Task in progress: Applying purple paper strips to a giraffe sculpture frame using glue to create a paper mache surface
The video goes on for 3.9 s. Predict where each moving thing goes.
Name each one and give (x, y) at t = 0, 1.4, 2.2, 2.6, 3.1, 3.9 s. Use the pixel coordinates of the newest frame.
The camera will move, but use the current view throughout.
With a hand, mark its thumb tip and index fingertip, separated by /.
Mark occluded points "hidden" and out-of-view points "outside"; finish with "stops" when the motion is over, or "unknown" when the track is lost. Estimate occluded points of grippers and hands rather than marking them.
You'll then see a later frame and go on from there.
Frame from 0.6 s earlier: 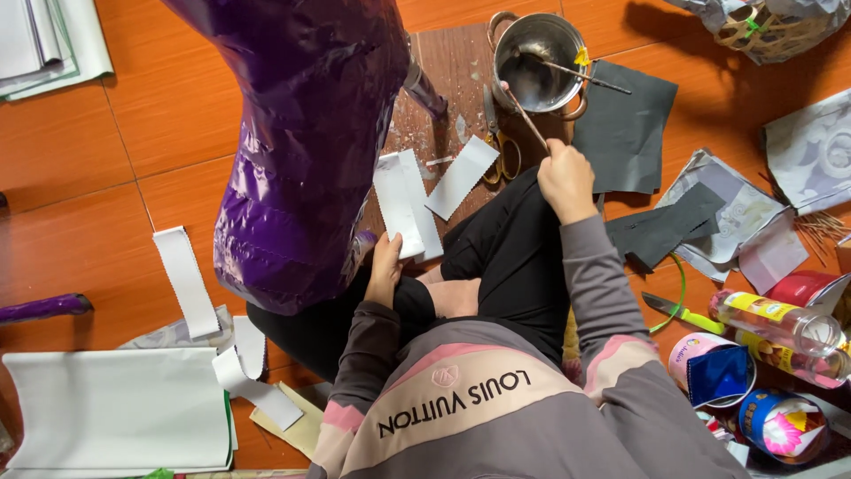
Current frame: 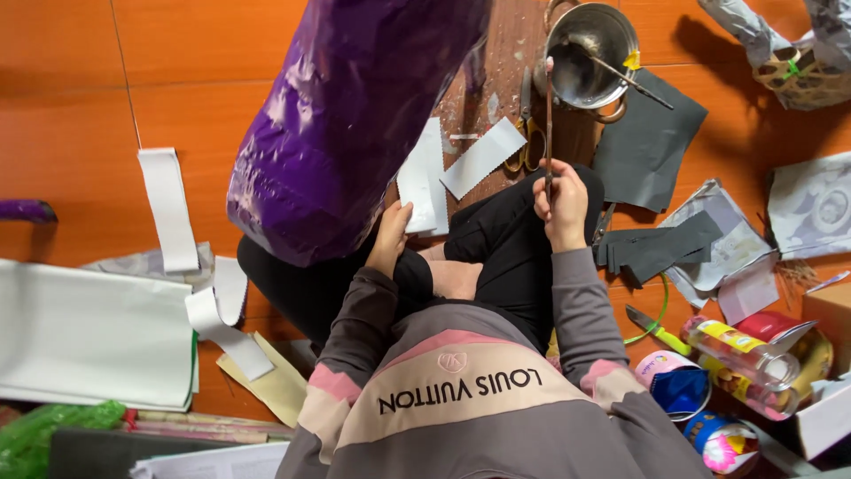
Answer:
wooden glue stick: (549, 126) (464, 245) (432, 155) (517, 178) hidden hidden
purple paper strip with white back: (416, 182) (423, 189) (422, 181) (429, 180) (478, 187) outside
left hand: (411, 200)/(411, 199) (414, 208)/(413, 209) (417, 215)/(412, 214) (428, 206)/(428, 205) (448, 170)/(461, 169) outside
right hand: (549, 181)/(539, 163) (490, 271)/(481, 259) (454, 199)/(443, 174) (520, 193)/(519, 169) (491, 186)/(488, 183) (650, 42)/(648, 12)

